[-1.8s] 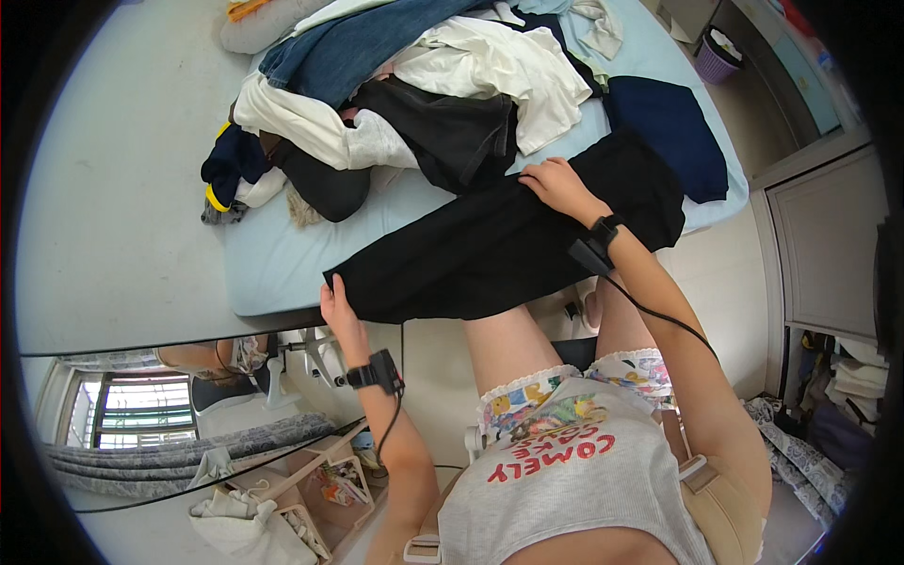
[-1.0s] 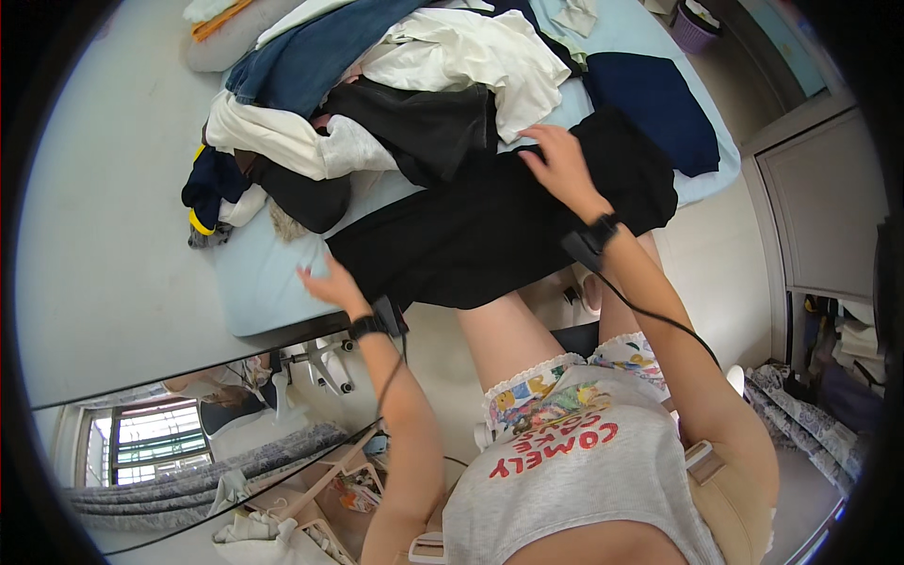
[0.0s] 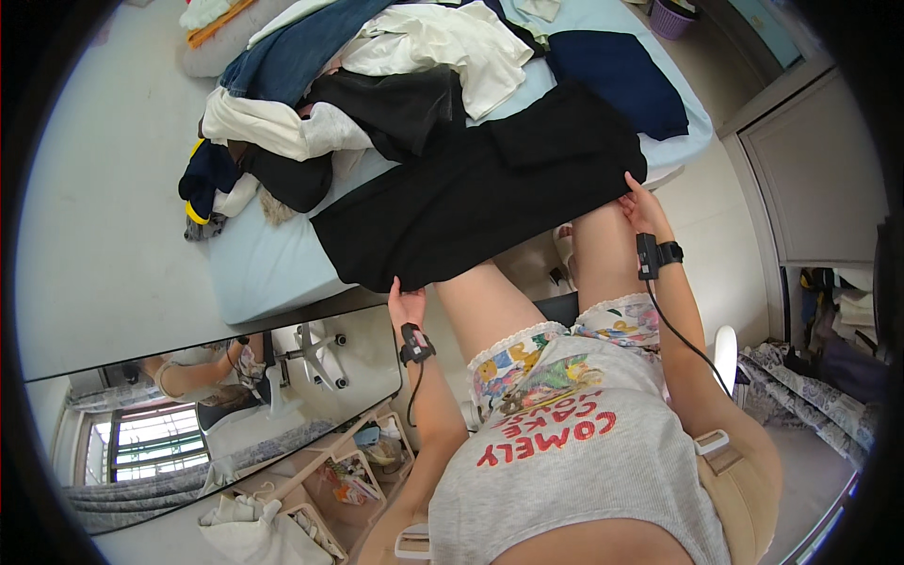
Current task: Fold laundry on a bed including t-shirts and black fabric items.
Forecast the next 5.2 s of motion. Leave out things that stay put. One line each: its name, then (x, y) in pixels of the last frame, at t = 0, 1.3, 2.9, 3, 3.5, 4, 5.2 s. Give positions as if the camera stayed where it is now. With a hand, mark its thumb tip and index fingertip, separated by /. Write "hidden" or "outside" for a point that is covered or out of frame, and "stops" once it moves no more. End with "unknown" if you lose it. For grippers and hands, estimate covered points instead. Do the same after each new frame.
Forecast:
black t-shirt: (487, 191) (495, 206) (499, 224) (503, 223) (502, 222) (505, 223) (500, 176)
left hand: (391, 277)/(398, 270) (364, 317)/(369, 321) (417, 317)/(423, 315) (419, 310)/(425, 310) (400, 306)/(406, 299) (401, 301)/(406, 298) (221, 262)/(223, 247)
right hand: (624, 175)/(618, 179) (664, 163)/(668, 168) (667, 190)/(661, 182) (669, 190)/(663, 181) (669, 188)/(662, 180) (667, 192)/(659, 185) (759, 77)/(746, 64)

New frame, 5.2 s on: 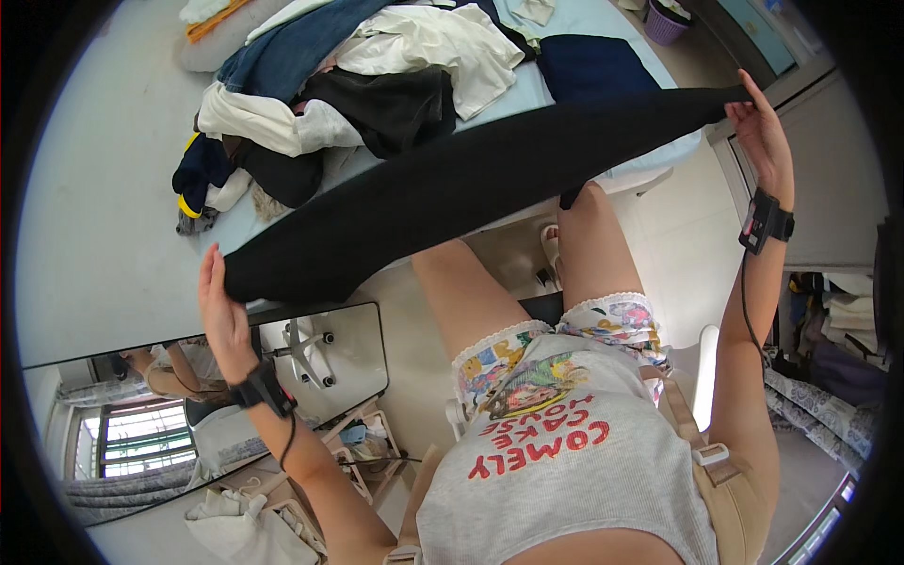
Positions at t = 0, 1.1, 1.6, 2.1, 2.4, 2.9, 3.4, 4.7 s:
black t-shirt: (480, 177) (523, 227) (522, 243) (523, 239) (534, 236) (563, 241) (551, 240) (551, 249)
left hand: (209, 258)/(211, 243) (359, 328)/(353, 318) (388, 339)/(378, 334) (415, 209)/(400, 201) (494, 153)/(486, 148) (535, 127)/(515, 116) (536, 134)/(535, 114) (555, 185)/(539, 190)
right hand: (748, 81)/(736, 68) (693, 228)/(688, 224) (672, 259)/(671, 253) (594, 101)/(607, 96) (605, 92)/(611, 95) (608, 97)/(616, 100) (621, 114)/(617, 102) (628, 187)/(633, 198)

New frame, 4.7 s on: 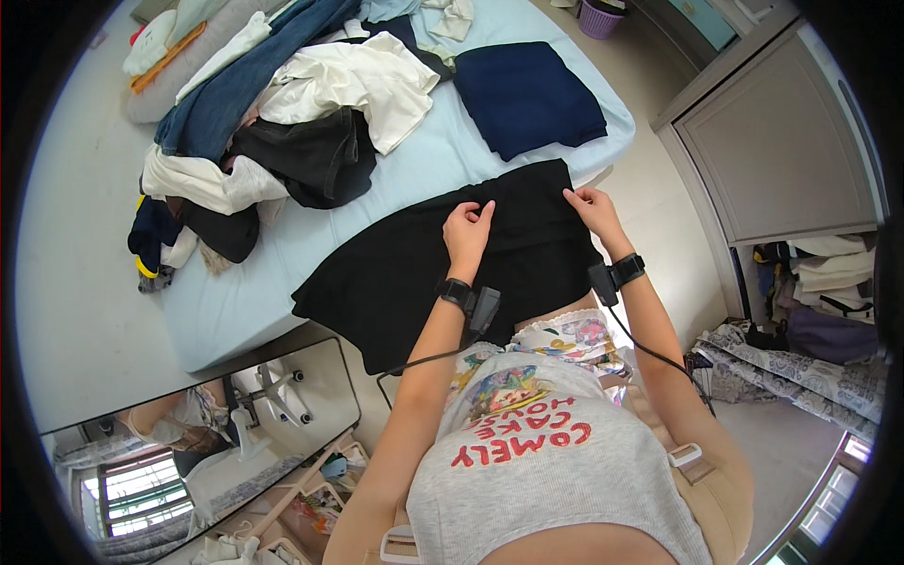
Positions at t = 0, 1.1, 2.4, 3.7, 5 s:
black t-shirt: (494, 266) (487, 258) (456, 268) (445, 275) (434, 272)
left hand: (490, 203)/(475, 209) (461, 197)/(463, 205) (566, 237)/(545, 206) (449, 218)/(473, 225) (428, 222)/(454, 225)
right hand: (565, 192)/(572, 202) (555, 185)/(558, 194) (593, 224)/(584, 219) (481, 266)/(505, 228) (527, 307)/(524, 254)

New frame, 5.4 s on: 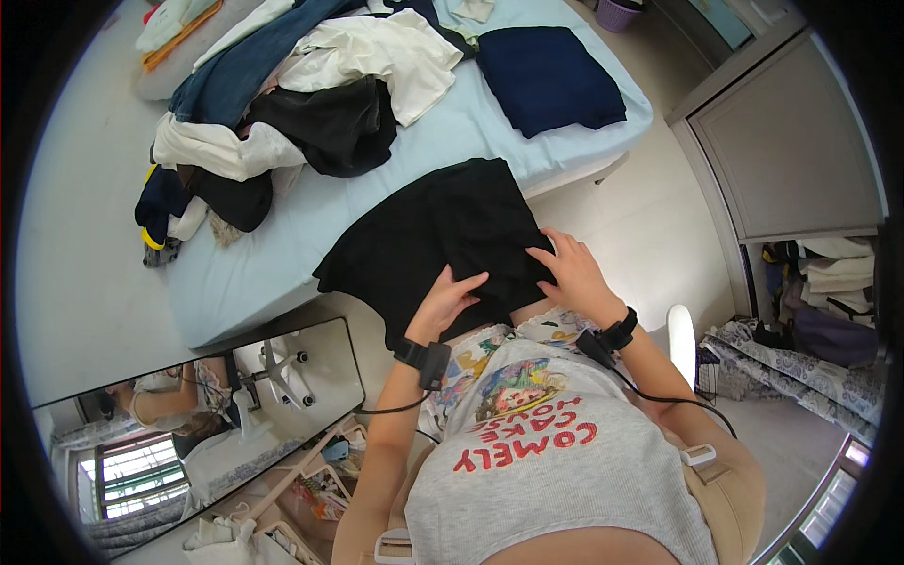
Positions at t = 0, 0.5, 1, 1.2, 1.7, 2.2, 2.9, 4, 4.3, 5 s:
black t-shirt: (438, 247) (441, 247) (440, 246) (435, 240) (449, 248) (445, 251) (485, 232) (472, 243) stops
left hand: (484, 274)/(476, 259) (479, 295)/(457, 272) (481, 277)/(446, 256) (484, 263)/(441, 243) (439, 181)/(429, 186) (555, 286)/(528, 260) (591, 261)/(590, 247) (491, 281)/(480, 274) (464, 216)/(446, 218) (460, 197)/(449, 201)
right hand: (548, 282)/(533, 252) (564, 274)/(559, 269) (490, 178)/(492, 166) (493, 165)/(496, 161) (522, 243)/(532, 209) (498, 181)/(510, 169) (564, 139)/(562, 117) (523, 175)/(528, 155) (516, 166)/(520, 148) (515, 159)/(508, 159)

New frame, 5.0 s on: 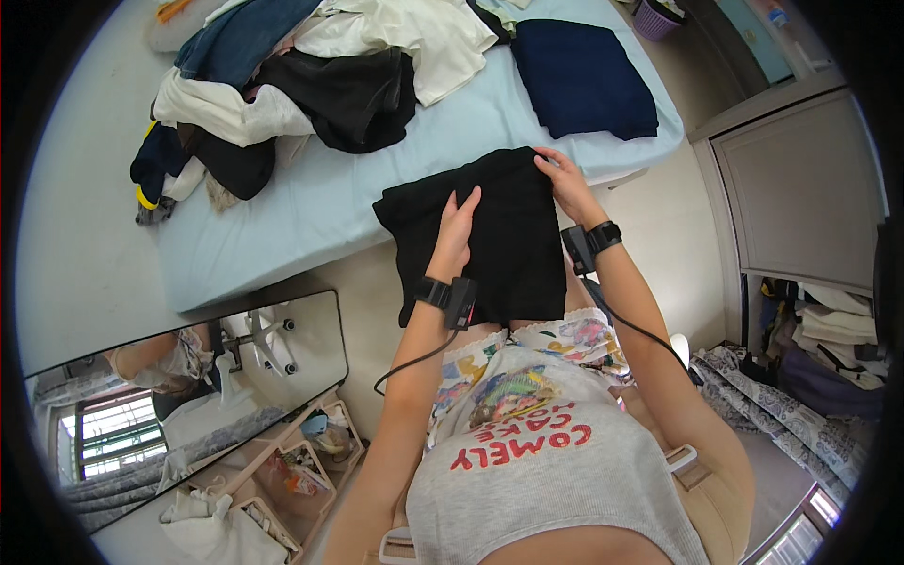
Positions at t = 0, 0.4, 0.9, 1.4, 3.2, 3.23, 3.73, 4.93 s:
black t-shirt: (484, 237) (485, 239) (473, 242) (468, 244) (528, 234) (524, 232) (517, 237) (487, 179)
left hand: (476, 187)/(461, 188) (473, 241)/(431, 212) (412, 257)/(407, 250) (422, 259)/(419, 237) (499, 186)/(485, 153) (493, 184)/(479, 154) (490, 189)/(467, 181) (465, 183)/(450, 153)
right hand: (538, 156)/(530, 154) (545, 171)/(553, 160) (518, 206)/(505, 165) (464, 233)/(453, 185) (550, 206)/(548, 158) (537, 211)/(534, 164) (531, 260)/(525, 234) (546, 144)/(539, 129)

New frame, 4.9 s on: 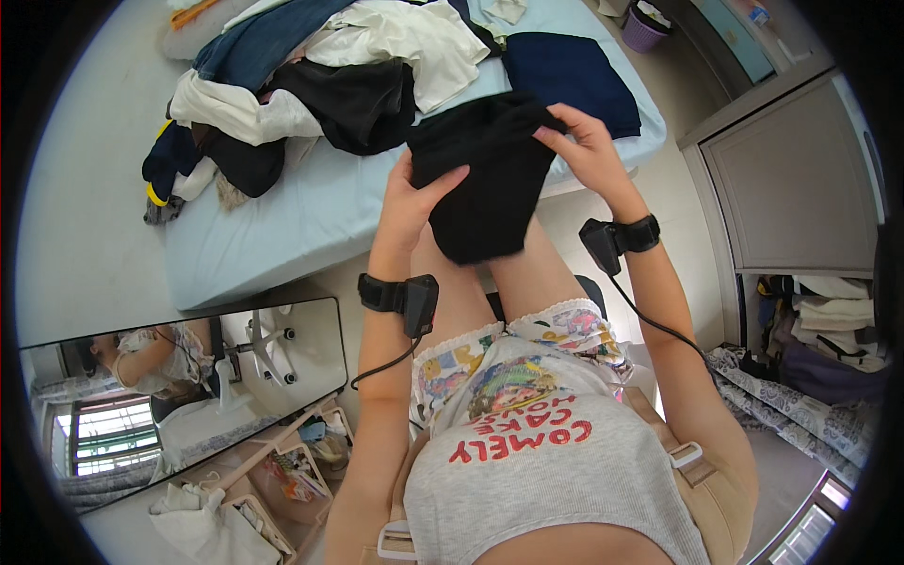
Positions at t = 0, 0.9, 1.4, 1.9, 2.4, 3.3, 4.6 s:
black t-shirt: (483, 169) (510, 264) (507, 281) (504, 277) (504, 269) (517, 265) (518, 284)
left hand: (463, 172)/(449, 148) (500, 347)/(512, 331) (511, 362)/(517, 350) (489, 340)/(482, 319) (481, 260)/(460, 235) (472, 255)/(481, 234) (494, 312)/(494, 310)
right hand: (536, 136)/(530, 124) (561, 258)/(531, 236) (466, 215)/(463, 203) (524, 215)/(514, 189) (513, 238)/(500, 219) (557, 239)/(547, 232) (566, 301)/(564, 289)

